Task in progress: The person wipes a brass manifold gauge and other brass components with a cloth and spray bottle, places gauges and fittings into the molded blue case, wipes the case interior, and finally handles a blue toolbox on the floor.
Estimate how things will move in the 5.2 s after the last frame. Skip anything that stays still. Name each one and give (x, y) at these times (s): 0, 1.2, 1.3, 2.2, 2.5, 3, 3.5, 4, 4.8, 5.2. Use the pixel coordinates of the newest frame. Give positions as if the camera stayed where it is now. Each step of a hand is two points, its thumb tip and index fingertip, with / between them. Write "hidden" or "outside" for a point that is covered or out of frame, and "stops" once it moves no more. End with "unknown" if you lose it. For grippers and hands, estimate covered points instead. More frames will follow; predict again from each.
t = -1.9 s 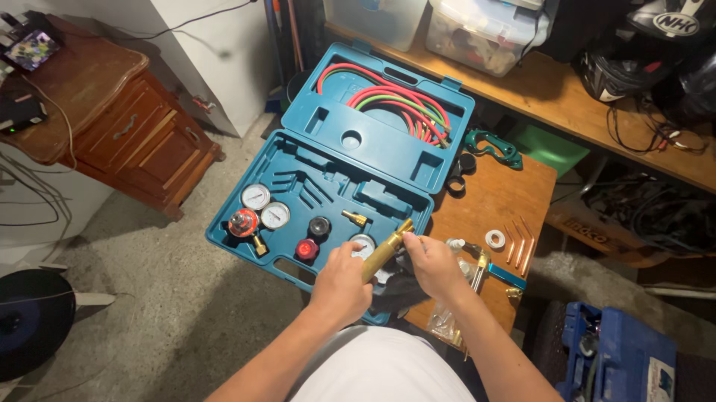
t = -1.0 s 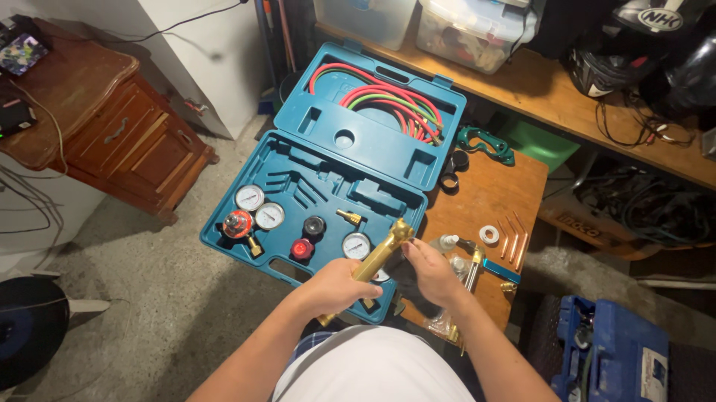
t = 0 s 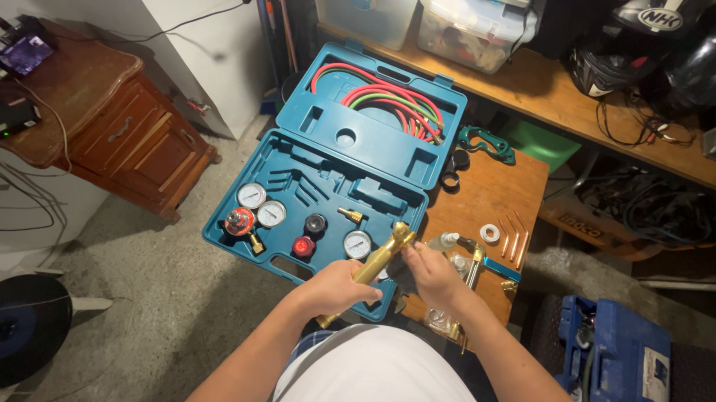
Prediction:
brass torch handle: (371, 267) (369, 266) (374, 273) (374, 273) (380, 270) (379, 264) (392, 263) (391, 262) (399, 269) (397, 277)
gray cloth: (404, 276) (447, 246) (425, 229) (444, 227) (468, 184) (457, 198) (450, 207) stops
left hand: (377, 297)/(369, 291) (370, 293)/(363, 282) (373, 300)/(367, 297) (378, 304)/(385, 283) (384, 303)/(373, 296) (387, 293)/(390, 277) (395, 292)/(384, 282) (392, 286)/(391, 279) (399, 286)/(404, 292) (394, 269)/(418, 295)
right hand: (408, 248)/(403, 263) (460, 245)/(443, 232) (438, 245)/(423, 232) (477, 203)/(454, 200) (510, 168)/(498, 159) (481, 180)/(486, 171) (445, 225)/(421, 226) (442, 245)/(432, 241) (455, 248)/(440, 250) (456, 241)/(437, 232)

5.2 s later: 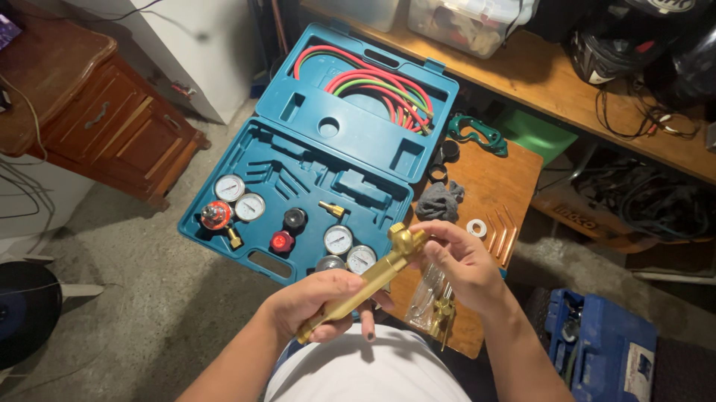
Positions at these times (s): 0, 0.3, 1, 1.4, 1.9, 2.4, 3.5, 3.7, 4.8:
brass torch handle: (364, 285) (365, 272) (317, 261) (309, 260) (311, 253) (317, 237) (331, 240) (337, 243) (370, 250)
small clear spray bottle: (421, 237) (421, 237) (421, 237) (416, 236) (405, 244) (340, 316) (351, 324) (365, 336) (422, 238)
left hand: (359, 277)/(385, 304) (366, 257)/(384, 266) (306, 246)/(338, 249) (297, 247)/(327, 243) (302, 242)/(327, 237) (308, 228)/(330, 221) (322, 227)/(344, 222) (329, 231)/(352, 225) (372, 241)/(391, 241)
right hand: (429, 247)/(410, 236) (417, 223)/(407, 223) (406, 226)/(417, 206) (417, 231)/(423, 225) (420, 210)/(419, 222) (362, 254)/(353, 295) (376, 278)/(369, 313) (378, 261)/(377, 294) (426, 181)/(411, 215)

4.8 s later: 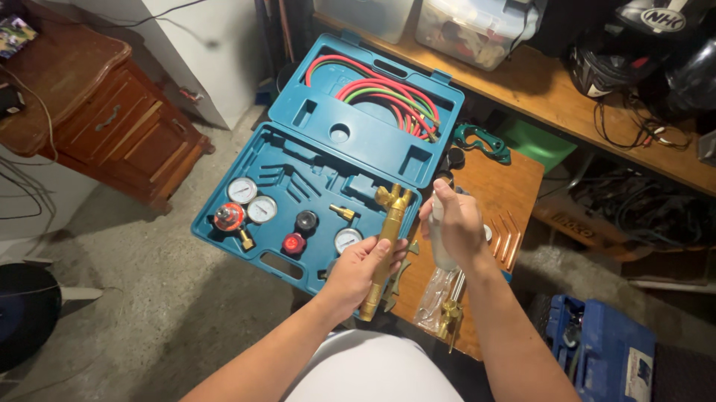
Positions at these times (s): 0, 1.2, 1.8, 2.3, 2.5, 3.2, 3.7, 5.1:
brass torch handle: (384, 250) (394, 259) (343, 241) (289, 218) (286, 217) (282, 222) (293, 236) (361, 278)
small clear spray bottle: (442, 237) (448, 247) (438, 245) (427, 242) (433, 243) (436, 243) (389, 258) (410, 312)
left hand: (387, 241)/(404, 242) (393, 251)/(408, 254) (340, 231)/(357, 233) (288, 207)/(306, 211) (284, 207)/(303, 211) (280, 211)/(298, 216) (296, 231)/(311, 242) (361, 287)/(366, 287)
right hand: (441, 184)/(425, 217) (439, 228)/(436, 239) (435, 229)/(433, 234) (445, 223)/(449, 221) (434, 233)/(449, 228) (432, 230)/(445, 231) (376, 239)/(379, 232) (410, 287)/(410, 285)

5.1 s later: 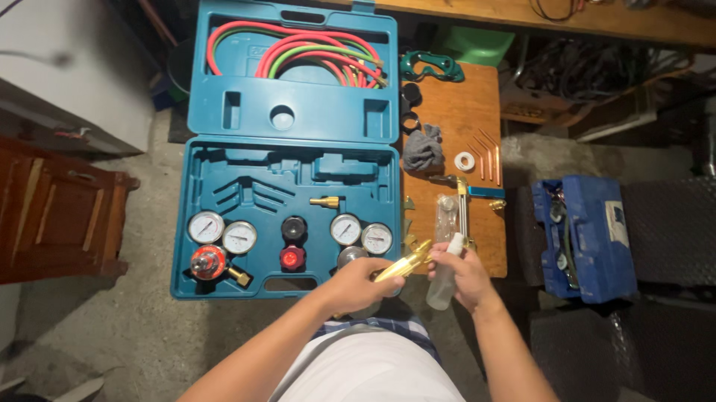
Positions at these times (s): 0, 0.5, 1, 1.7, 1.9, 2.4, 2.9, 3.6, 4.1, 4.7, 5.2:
brass torch handle: (392, 271) (416, 264) (405, 264) (414, 270) (414, 280) (373, 287) (330, 269) (326, 312) (332, 315) (326, 301) (382, 274)
gray cloth: (423, 150) (423, 150) (423, 150) (418, 157) (419, 158) (492, 165) (331, 278) (356, 347) (361, 325) (351, 308) (376, 293)
small clear spray bottle: (445, 275) (474, 240) (448, 208) stops
left hand: (399, 282)/(400, 276) (427, 263)/(426, 261) (412, 256)/(410, 249) (417, 264)/(420, 257) (417, 275)/(418, 268) (370, 272)/(371, 254) (343, 278)/(353, 268) (320, 286)/(350, 289) (322, 288)/(351, 284) (311, 273)/(341, 270) (352, 301)/(340, 273)
right hand: (437, 253)/(434, 250) (477, 216)/(468, 218) (435, 201)/(432, 194) (435, 159)/(439, 140) (440, 149)/(442, 143) (575, 166)/(541, 160) (369, 319)/(369, 290) (351, 356)/(335, 359) (339, 352)/(337, 349) (343, 356)/(342, 349) (381, 282)/(365, 284)

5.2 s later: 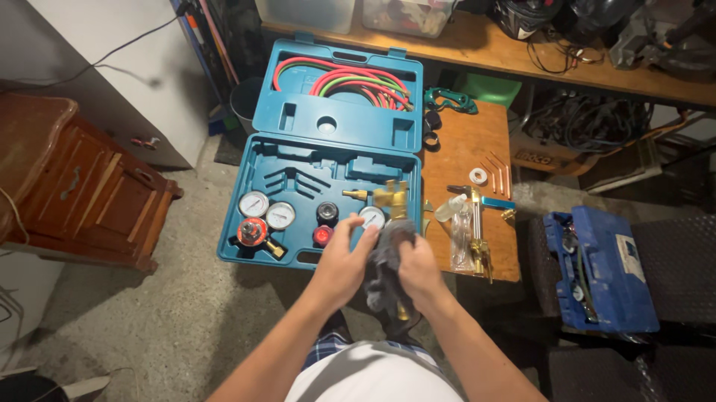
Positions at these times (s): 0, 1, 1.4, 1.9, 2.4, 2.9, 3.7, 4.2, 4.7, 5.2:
brass torch handle: (397, 229) (394, 274) (392, 269) (377, 251) (382, 276) (381, 275) (400, 259) (403, 255) (403, 235) (425, 246)
gray cloth: (387, 271) (399, 234) (391, 232) (407, 251) (398, 234) (388, 242) (434, 242) (402, 235) (388, 257) (470, 283)
left hand: (374, 228)/(364, 216) (411, 296)/(396, 314) (399, 300)/(382, 311) (387, 287)/(381, 293) (369, 303)/(366, 296) (381, 309)/(373, 311) (391, 305)/(386, 302) (401, 292)/(396, 285) (401, 285)/(398, 294) (434, 277)/(426, 287)
right hand: (396, 234)/(382, 238) (430, 201)/(409, 204) (423, 195)/(402, 196) (427, 231)/(411, 242) (392, 227)/(394, 219) (415, 226)/(400, 224) (454, 234)/(432, 222) (413, 236)/(399, 236) (401, 279)/(393, 269) (477, 256)/(499, 242)

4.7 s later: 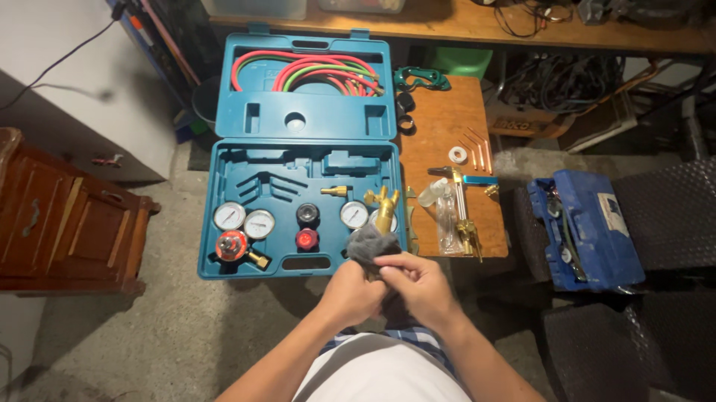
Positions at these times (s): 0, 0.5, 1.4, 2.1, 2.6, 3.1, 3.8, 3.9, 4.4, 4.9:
brass torch handle: (381, 229) (407, 237) (433, 210) (437, 200) (427, 207) (422, 211) (420, 222) stops
gray cloth: (373, 249) (461, 264) (448, 203) (440, 133) (432, 137) stops
small clear spray bottle: (433, 192) (433, 192) (452, 157) (440, 106) (430, 111) (450, 121) (426, 186) (424, 186) (415, 188) (411, 194)
left hand: (384, 282)/(383, 290) (420, 267)/(412, 278) (453, 231)/(446, 241) (448, 223)/(436, 231) (432, 234)/(427, 242) (439, 235)/(426, 244) (401, 237)/(385, 248) (384, 241)/(371, 253) (319, 225)/(314, 228) (311, 224)/(305, 221)
right hand: (385, 274)/(376, 264) (462, 238)/(484, 220) (441, 162)/(449, 163) (431, 112)/(438, 106) (420, 116)/(432, 104) (440, 110)/(437, 107) (398, 153)/(407, 178) (398, 151)/(404, 177) (409, 148)/(402, 179) (401, 152)/(401, 181)

